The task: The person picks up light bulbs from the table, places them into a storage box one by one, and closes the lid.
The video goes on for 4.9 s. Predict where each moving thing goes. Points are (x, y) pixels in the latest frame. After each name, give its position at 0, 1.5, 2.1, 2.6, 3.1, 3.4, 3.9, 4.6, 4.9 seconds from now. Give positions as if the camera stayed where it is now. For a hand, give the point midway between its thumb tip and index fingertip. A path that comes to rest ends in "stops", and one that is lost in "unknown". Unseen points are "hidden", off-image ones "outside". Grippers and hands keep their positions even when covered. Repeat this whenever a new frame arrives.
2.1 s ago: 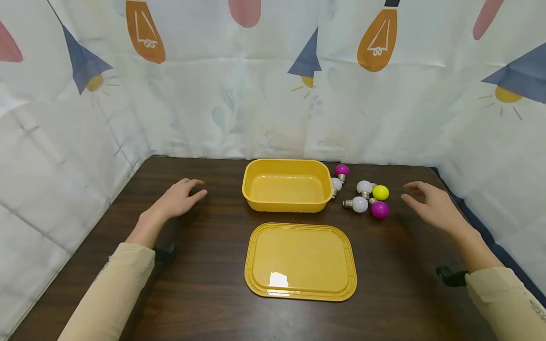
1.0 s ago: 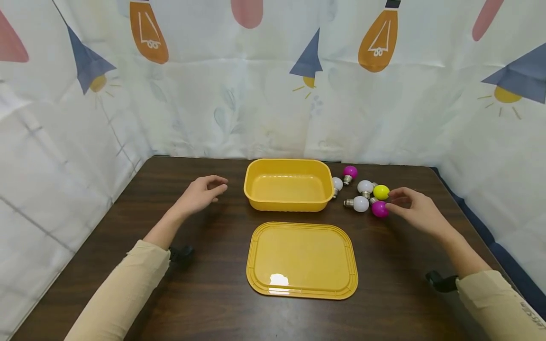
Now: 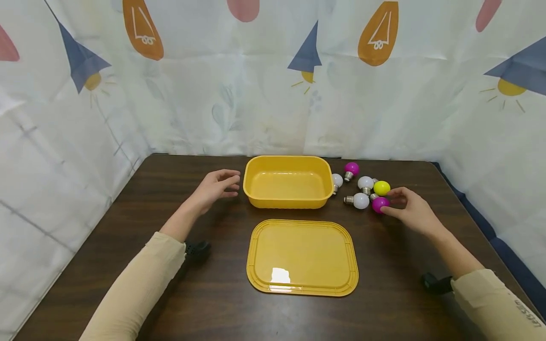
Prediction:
magenta light bulb: (380, 205) (382, 202) (383, 204) (385, 203) (386, 199) (385, 194) (381, 190) (367, 182) (362, 179)
right hand: (378, 202) (374, 201) (378, 202) (380, 202) (382, 197) (382, 193) (376, 188) (361, 181) (356, 177)

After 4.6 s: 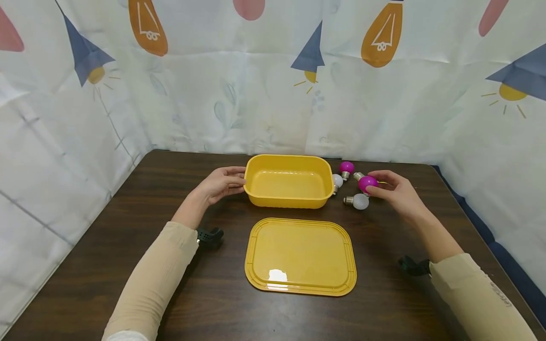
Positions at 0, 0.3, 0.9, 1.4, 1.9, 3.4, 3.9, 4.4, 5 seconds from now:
magenta light bulb: (367, 183) (363, 180) (353, 175) (344, 171) (332, 169) (314, 169) (309, 169) (305, 171) (299, 172)
right hand: (361, 181) (357, 178) (346, 173) (339, 169) (326, 168) (306, 167) (302, 168) (298, 169) (291, 170)

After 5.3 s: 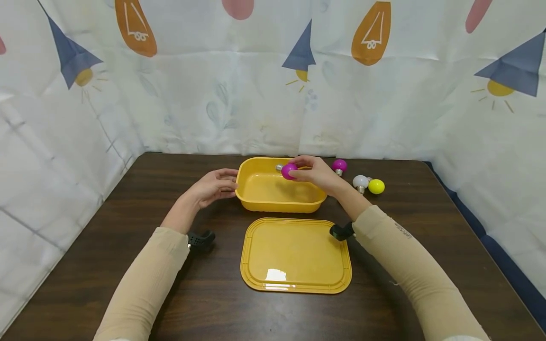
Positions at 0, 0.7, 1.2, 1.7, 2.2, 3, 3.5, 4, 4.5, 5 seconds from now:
magenta light bulb: (288, 170) (278, 171) (273, 171) (267, 173) (262, 176) (261, 178) (260, 180) (257, 182) (252, 185) (252, 185)
right hand: (280, 169) (270, 170) (264, 169) (258, 171) (252, 175) (251, 176) (251, 178) (250, 178) (254, 177) (256, 176)

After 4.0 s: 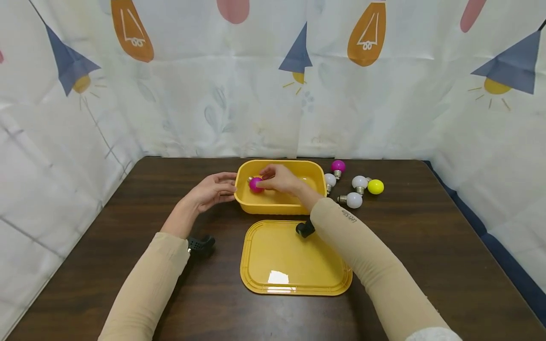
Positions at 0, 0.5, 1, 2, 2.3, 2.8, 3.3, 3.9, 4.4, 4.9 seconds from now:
right hand: (249, 180) (253, 180) (255, 178) (276, 173) (284, 171) (294, 171) (304, 169) (317, 171) (325, 172) (340, 172)

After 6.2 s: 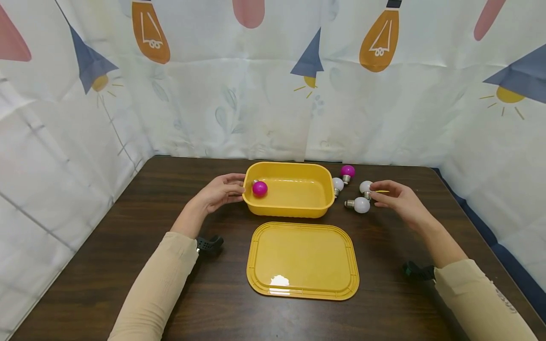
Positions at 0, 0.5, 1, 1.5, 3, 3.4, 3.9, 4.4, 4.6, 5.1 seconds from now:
white light bulb: (359, 205) (359, 205) (359, 205) (359, 205) (355, 205) (357, 205) (356, 205) (356, 204) (357, 201) (363, 192)
right hand: (366, 192) (363, 195) (361, 198) (358, 202) (349, 204) (350, 204) (351, 204) (351, 203) (352, 200) (359, 190)

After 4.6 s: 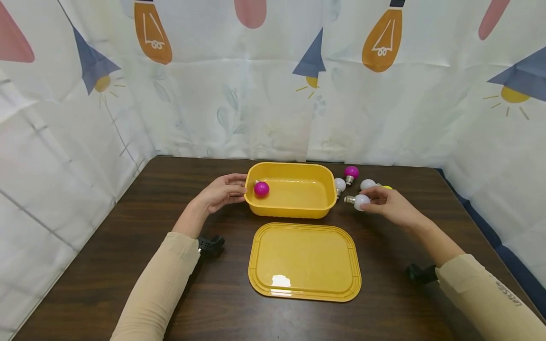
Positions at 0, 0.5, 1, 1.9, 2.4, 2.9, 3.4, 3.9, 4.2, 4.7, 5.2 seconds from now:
white light bulb: (359, 202) (366, 192) (363, 186) (343, 182) (332, 179) (330, 182) (329, 182) (329, 182) (329, 182) (324, 182) (318, 182)
right hand: (355, 201) (361, 191) (359, 185) (338, 181) (328, 178) (326, 182) (325, 181) (324, 182) (324, 182) (319, 182) (313, 179)

